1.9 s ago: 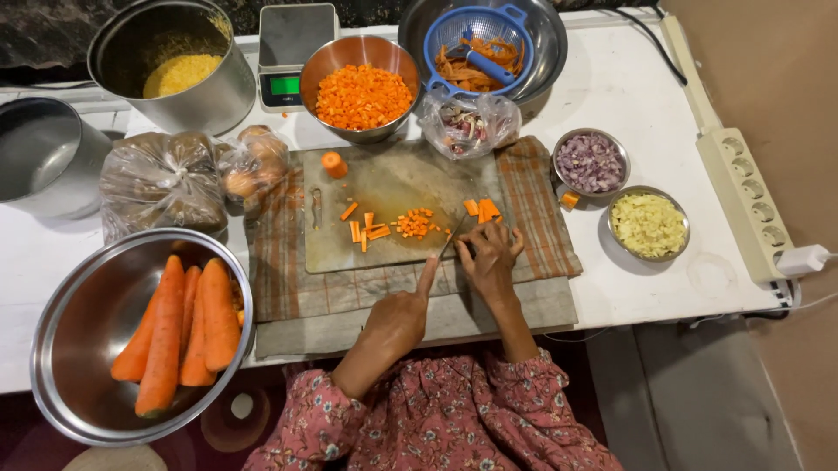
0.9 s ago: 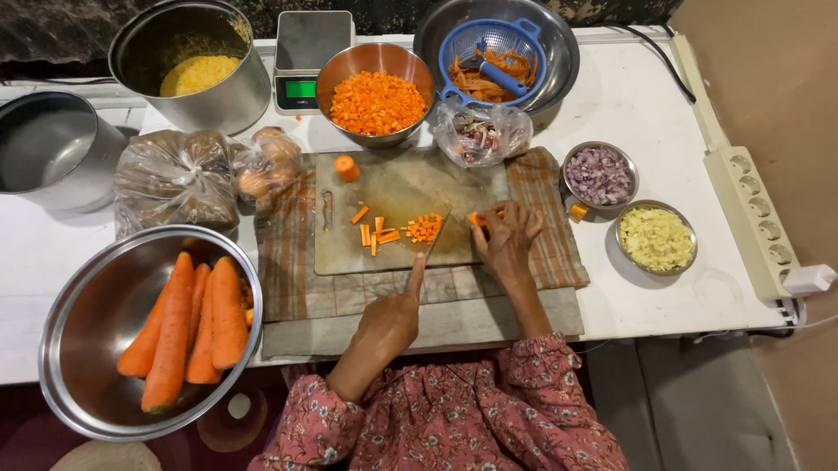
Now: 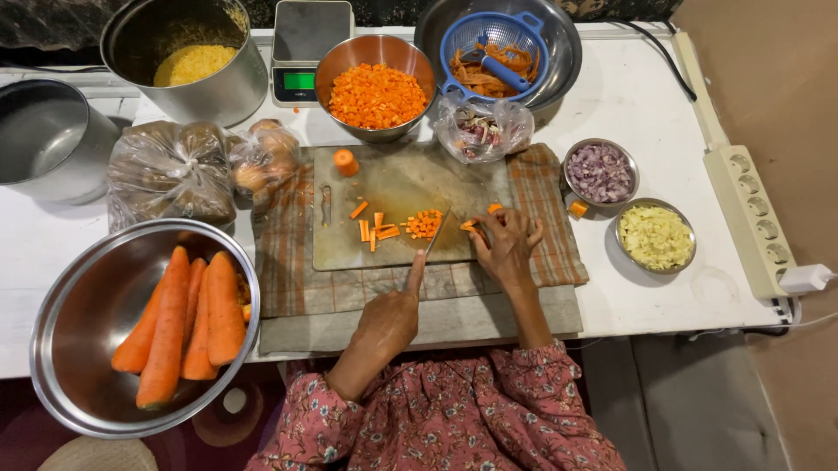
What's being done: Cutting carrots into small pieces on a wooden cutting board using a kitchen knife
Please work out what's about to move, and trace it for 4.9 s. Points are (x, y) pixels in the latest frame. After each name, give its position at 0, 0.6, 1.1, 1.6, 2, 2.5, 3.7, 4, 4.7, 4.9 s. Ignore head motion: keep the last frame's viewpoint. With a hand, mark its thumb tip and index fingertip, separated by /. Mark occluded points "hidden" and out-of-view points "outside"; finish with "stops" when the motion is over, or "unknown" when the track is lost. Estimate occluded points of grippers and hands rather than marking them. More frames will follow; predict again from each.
thin carrot stick: (467, 225) (467, 227) (465, 225) (459, 229) (448, 243) stops
right hand: (474, 235)/(479, 223) (483, 232)/(477, 215) (477, 220)/(473, 210) (467, 237)/(471, 232) (458, 250)/(459, 243) (458, 247)/(460, 244) (454, 250)/(456, 246) (452, 246)/(456, 245) (455, 248)/(455, 245) (473, 236)/(476, 229)

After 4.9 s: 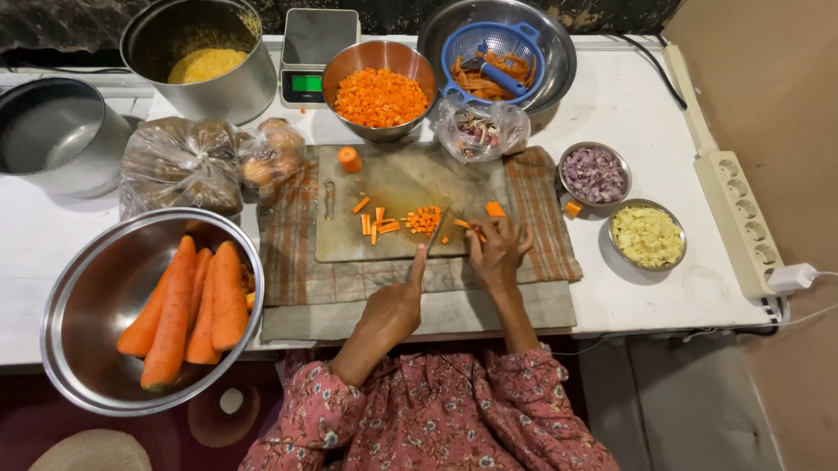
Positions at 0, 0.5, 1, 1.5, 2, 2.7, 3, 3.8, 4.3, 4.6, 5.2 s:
kitchen knife: (431, 239) (430, 240) (439, 236) (441, 230) (448, 233) (449, 235) (448, 234) (437, 234) (445, 240) (449, 235) (450, 242)
thin carrot stick: hidden hidden hidden hidden hidden hidden (478, 230) (461, 234) (457, 240) stops
left hand: (409, 309)/(419, 251) (406, 310)/(416, 254) (411, 308)/(427, 252) (414, 293)/(428, 241) (421, 293)/(438, 242) (423, 298)/(441, 247) (420, 299)/(435, 244) (413, 301)/(427, 244) (417, 303)/(433, 249) (423, 293)/(438, 243) (420, 304)/(437, 252)
right hand: (471, 233)/(474, 226) (460, 240)/(464, 237) (462, 239)/(463, 236) (460, 242)/(464, 237) (462, 242)/(464, 236) (461, 242)/(464, 238) (483, 244)/(485, 236) (467, 244)/(470, 238) stops

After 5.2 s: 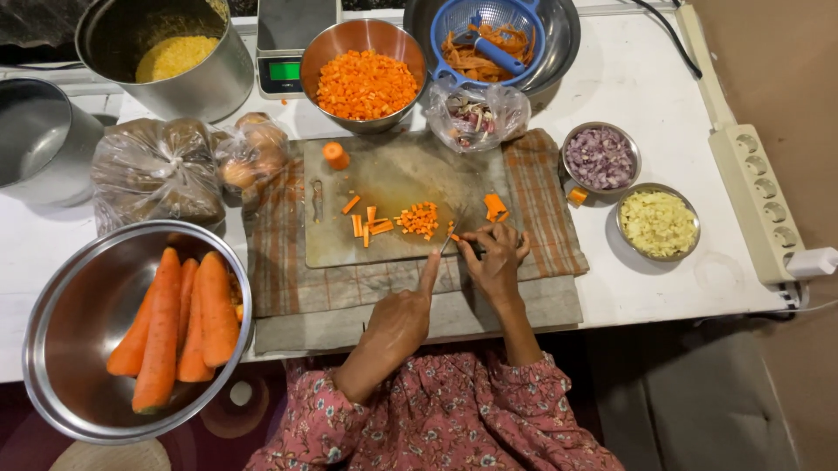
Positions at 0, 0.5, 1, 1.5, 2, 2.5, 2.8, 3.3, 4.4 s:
kitchen knife: (444, 245) (442, 240) (450, 240) (448, 249) (431, 238) (350, 255) (336, 255) (338, 244) (343, 239)
pile of diced carrot: (418, 220) (418, 220) (418, 220) (418, 220) (418, 220) (409, 225) (402, 227) (410, 224) hidden
left hand: (415, 312)/(431, 256) (415, 310)/(431, 251) (421, 306)/(439, 251) (420, 316)/(437, 259) (413, 303)/(423, 242) (346, 299)/(339, 239) (333, 299)/(324, 242) (343, 278)/(334, 224) (344, 279)/(336, 231)
right hand: (461, 244)/(466, 241) (460, 244)/(467, 239) (464, 245)/(467, 239) (463, 244)/(471, 241) (460, 243)/(464, 238) (411, 239)/(431, 201) (391, 236)/(391, 215) (398, 226)/(399, 218) (401, 206)/(417, 202)

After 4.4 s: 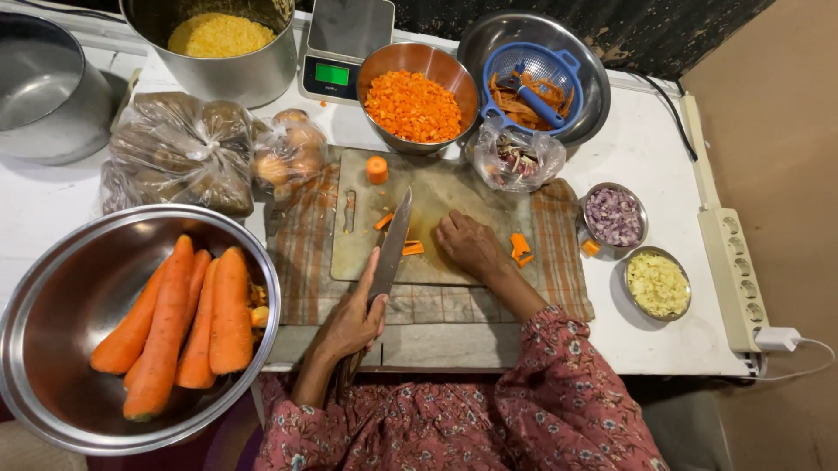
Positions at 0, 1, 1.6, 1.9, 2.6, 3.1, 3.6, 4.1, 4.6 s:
right hand: (434, 233)/(448, 231) (415, 68)/(414, 74) (449, 159)/(450, 149) (472, 274)/(484, 242) (448, 249)/(443, 238) (457, 239)/(455, 234) (455, 159)/(457, 150) (433, 128)/(428, 118) (452, 253)/(445, 238)

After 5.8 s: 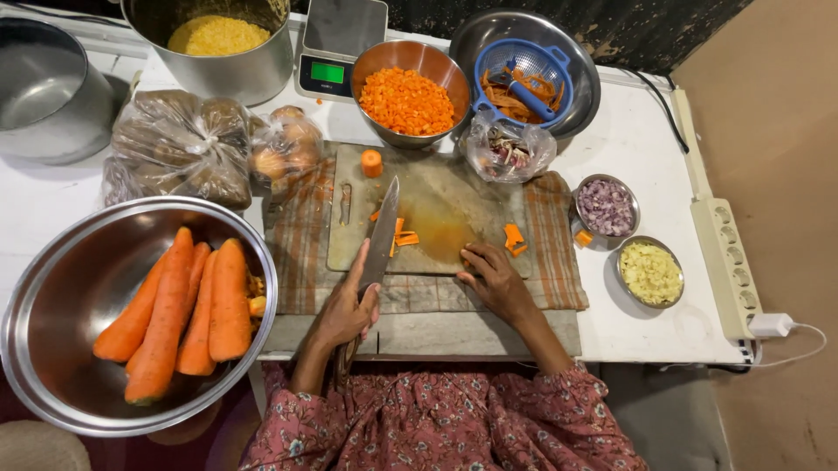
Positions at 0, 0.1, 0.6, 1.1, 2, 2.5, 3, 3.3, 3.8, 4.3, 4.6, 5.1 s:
kitchen knife: (378, 247) (379, 248) (381, 247) (380, 245) (373, 242) (379, 240) (367, 239) (358, 239) (354, 239) (354, 236) (358, 236) (364, 238)
bunch of carrot sticks: (402, 235) (402, 235) (402, 235) (402, 235) (402, 235) (402, 235) (402, 235) (402, 235) (388, 229) (463, 234) (501, 236) (507, 231)
left hand: (374, 288)/(369, 242) (375, 289)/(368, 241) (377, 289)/(370, 241) (376, 288)/(370, 241) (371, 287)/(365, 237) (373, 280)/(368, 234) (368, 281)/(354, 236) (363, 281)/(343, 237) (358, 280)/(341, 238) (359, 279)/(339, 236) (363, 279)/(344, 235) (368, 279)/(349, 237)
right hand: (460, 275)/(462, 252) (458, 277)/(460, 251) (460, 273)/(473, 268) (474, 225)/(476, 237) (428, 118)/(439, 112) (469, 211)/(470, 203) (466, 259)/(463, 253) (455, 231)/(454, 221) (379, 207)/(368, 194) (419, 236)/(425, 230) (507, 228)/(511, 221) (516, 244)/(527, 225)

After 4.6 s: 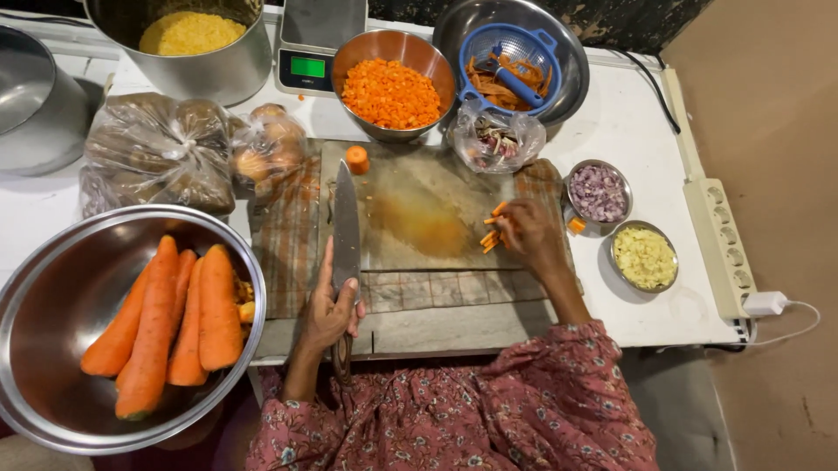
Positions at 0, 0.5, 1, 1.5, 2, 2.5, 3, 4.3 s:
kitchen knife: (346, 239) (352, 241) (356, 243) (401, 255) (414, 255) (415, 251) (421, 246) (430, 244)
thin carrot stick: hidden (490, 238) (489, 239) (428, 235) stops
left hand: (353, 283)/(331, 239) (358, 282)/(336, 241) (361, 284)/(340, 241) (396, 307)/(392, 252) (389, 324)/(399, 269) (376, 331)/(403, 264) (386, 319)/(404, 261) (399, 314)/(416, 257)
right hand: (499, 222)/(503, 214) (509, 238)/(519, 218) (492, 240)/(493, 233) (427, 243)/(434, 228) (434, 240)/(439, 233) stops

